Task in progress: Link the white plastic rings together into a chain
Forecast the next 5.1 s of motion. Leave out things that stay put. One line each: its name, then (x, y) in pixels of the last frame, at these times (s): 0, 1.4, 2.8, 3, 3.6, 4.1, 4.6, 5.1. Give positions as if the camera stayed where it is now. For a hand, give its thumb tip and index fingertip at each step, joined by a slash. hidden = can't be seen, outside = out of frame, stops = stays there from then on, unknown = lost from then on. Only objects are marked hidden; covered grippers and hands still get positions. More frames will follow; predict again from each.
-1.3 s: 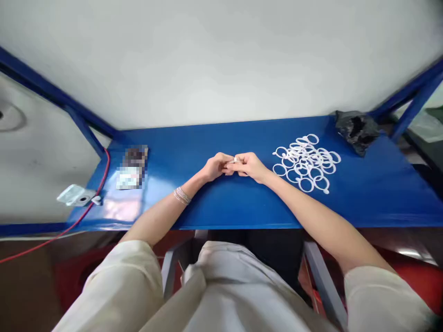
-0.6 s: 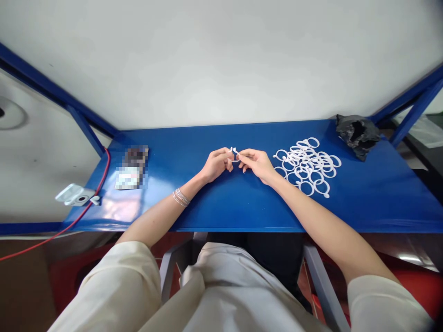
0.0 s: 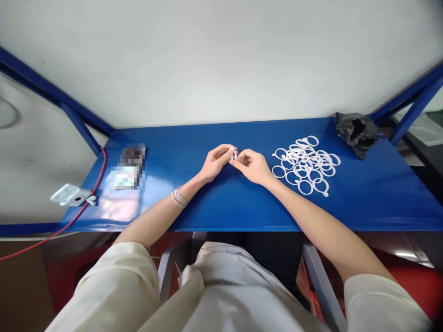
white plastic ring: (233, 154) (219, 157) (218, 156) (217, 155) (212, 156) stops
white plastic ring: hidden hidden (280, 139) (272, 140) (243, 156) stops
left hand: (233, 150)/(236, 151) (224, 147)/(219, 162) (227, 149)/(221, 162) (225, 151)/(223, 154) (241, 163)/(239, 155) (245, 159)/(239, 167) (244, 159)/(237, 168) (243, 162)/(238, 173)
right hand: (226, 161)/(238, 164) (268, 152)/(264, 145) (275, 142)/(275, 132) (269, 144)/(267, 134) (243, 155)/(245, 157) (243, 159)/(245, 163) (236, 154)/(241, 169) (235, 153)/(248, 168)

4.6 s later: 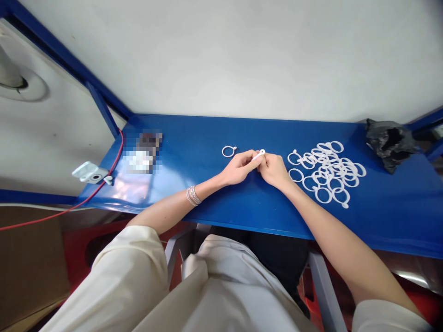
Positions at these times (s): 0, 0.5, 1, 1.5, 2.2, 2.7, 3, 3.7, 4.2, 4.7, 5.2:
white plastic ring: (260, 156) (263, 157) (255, 157) (255, 158) (246, 158) (253, 161) (254, 160) (254, 158) (243, 158) (241, 161) hidden
left hand: (266, 158)/(255, 166) (262, 161)/(253, 171) (253, 152)/(253, 153) (257, 159)/(259, 153) (248, 148)/(249, 160) (257, 153)/(252, 155) (263, 170)/(260, 156) (257, 154)/(258, 160) (254, 152)/(248, 162) (254, 159)/(250, 161) (247, 151)/(246, 149)
right hand: (254, 152)/(256, 168) (253, 151)/(264, 167) (250, 159)/(265, 174) (246, 168)/(252, 176) (249, 167)/(248, 170) (251, 162)/(253, 163) (248, 162)/(255, 165) (251, 158)/(261, 165) (252, 156)/(261, 168) (253, 158)/(262, 169) (294, 146)/(291, 145)

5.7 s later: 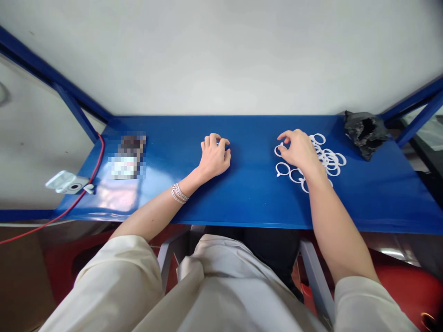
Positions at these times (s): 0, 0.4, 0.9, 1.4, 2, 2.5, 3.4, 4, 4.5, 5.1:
white plastic ring: (280, 150) (280, 145) (254, 150) (247, 152) (251, 151) (246, 155) (230, 155) (229, 157) hidden hidden
white plastic ring: hidden hidden hidden (286, 159) (286, 159) (286, 159) (286, 159) (286, 159) (283, 157) (253, 155)
left hand: (227, 150)/(228, 146) (233, 151)/(232, 145) (246, 158)/(244, 152) (247, 152)/(241, 161) (247, 155)/(241, 167) (246, 156)/(239, 152) (238, 149)/(224, 163) (236, 154)/(221, 166) (229, 149)/(231, 149) (247, 160)/(244, 154)
right hand: (280, 147)/(276, 141) (285, 140)/(280, 135) (257, 143)/(251, 140) (247, 149)/(245, 154) (247, 148)/(247, 158) (245, 152)/(236, 153) (242, 158)/(237, 154) (243, 159)/(239, 156) (286, 158)/(275, 150) (255, 149)/(253, 151)

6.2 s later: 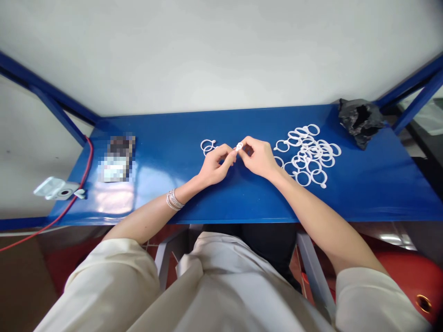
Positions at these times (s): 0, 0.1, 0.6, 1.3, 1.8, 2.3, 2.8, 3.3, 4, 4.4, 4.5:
white plastic ring: (237, 149) (236, 149) (230, 151) (218, 156) (216, 150) hidden hidden hidden hidden hidden hidden
white plastic ring: (282, 146) (282, 146) (282, 146) (282, 146) (281, 145) (238, 156) (242, 146) (232, 153) (214, 147) stops
left hand: (236, 152)/(232, 163) (235, 151)/(230, 160) (232, 149)/(232, 152) (229, 150)/(216, 165) (223, 145)/(221, 145) (237, 153)/(233, 154) (239, 153)/(236, 161) (235, 149)/(232, 152) (227, 150)/(211, 162) (222, 144)/(215, 155) (222, 143)/(219, 148)
right hand: (236, 148)/(238, 152) (235, 149)/(238, 153) (231, 152)/(236, 159) (234, 162)/(239, 166) (282, 144)/(274, 143) (242, 148)/(244, 151) (237, 141)/(245, 148) (230, 152)/(235, 159) (256, 140)/(252, 137) (273, 153)/(264, 151) (277, 158)/(267, 156)

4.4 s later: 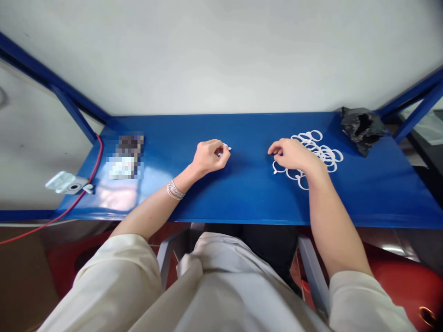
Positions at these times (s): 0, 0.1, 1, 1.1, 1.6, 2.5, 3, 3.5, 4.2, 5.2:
white plastic ring: (280, 166) (280, 166) (244, 154) (244, 152) (243, 151) (230, 150) (229, 152) (229, 154) hidden hidden
white plastic ring: hidden hidden (279, 146) (279, 146) (279, 146) (279, 146) (279, 146) (278, 145) (249, 150) (243, 154)
left hand: (228, 147)/(220, 156) (228, 146)/(225, 150) (245, 155)/(240, 161) (246, 154)/(240, 162) (245, 154)/(239, 159) (234, 145)/(228, 160) (234, 152)/(223, 162) (236, 152)/(231, 155) (241, 157)/(239, 151) (246, 153)/(236, 165)
right hand: (277, 156)/(268, 155) (280, 162)/(270, 160) (245, 153)/(246, 157) (244, 152)/(245, 156) (241, 150)/(247, 155) (239, 155)/(238, 159) (239, 158)/(238, 162) (269, 141)/(265, 139) (249, 146)/(251, 147) (235, 151)/(240, 164)

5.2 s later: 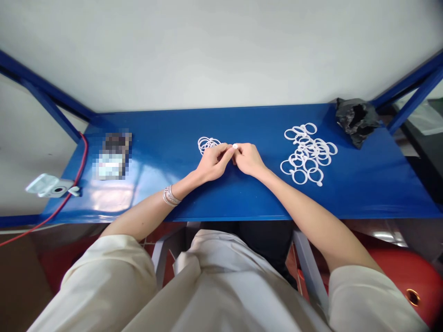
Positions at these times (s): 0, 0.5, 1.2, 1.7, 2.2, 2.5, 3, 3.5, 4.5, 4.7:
white plastic ring: (235, 149) (239, 147) (227, 147) (221, 152) (218, 156) (218, 155) (216, 149) hidden hidden hidden
white plastic ring: (290, 134) (290, 134) (290, 134) (290, 134) (290, 134) (290, 134) (280, 131) (271, 129) (240, 152) (239, 149)
left hand: (237, 148)/(228, 161) (236, 150)/(224, 163) (234, 148)/(230, 143) (223, 143)/(225, 153) (225, 151)/(214, 163) (226, 150)/(214, 163) (222, 144)/(225, 144) (228, 148)/(228, 144) (235, 157)/(239, 158) (233, 154)/(235, 154)
right hand: (228, 146)/(233, 160) (228, 138)/(238, 158) (225, 156)/(234, 168) (223, 163)/(231, 169) (227, 160)/(232, 167) (229, 158)/(233, 164) (267, 130)/(271, 128) (275, 123)/(267, 114) (244, 144)/(237, 144) (246, 143)/(236, 143)

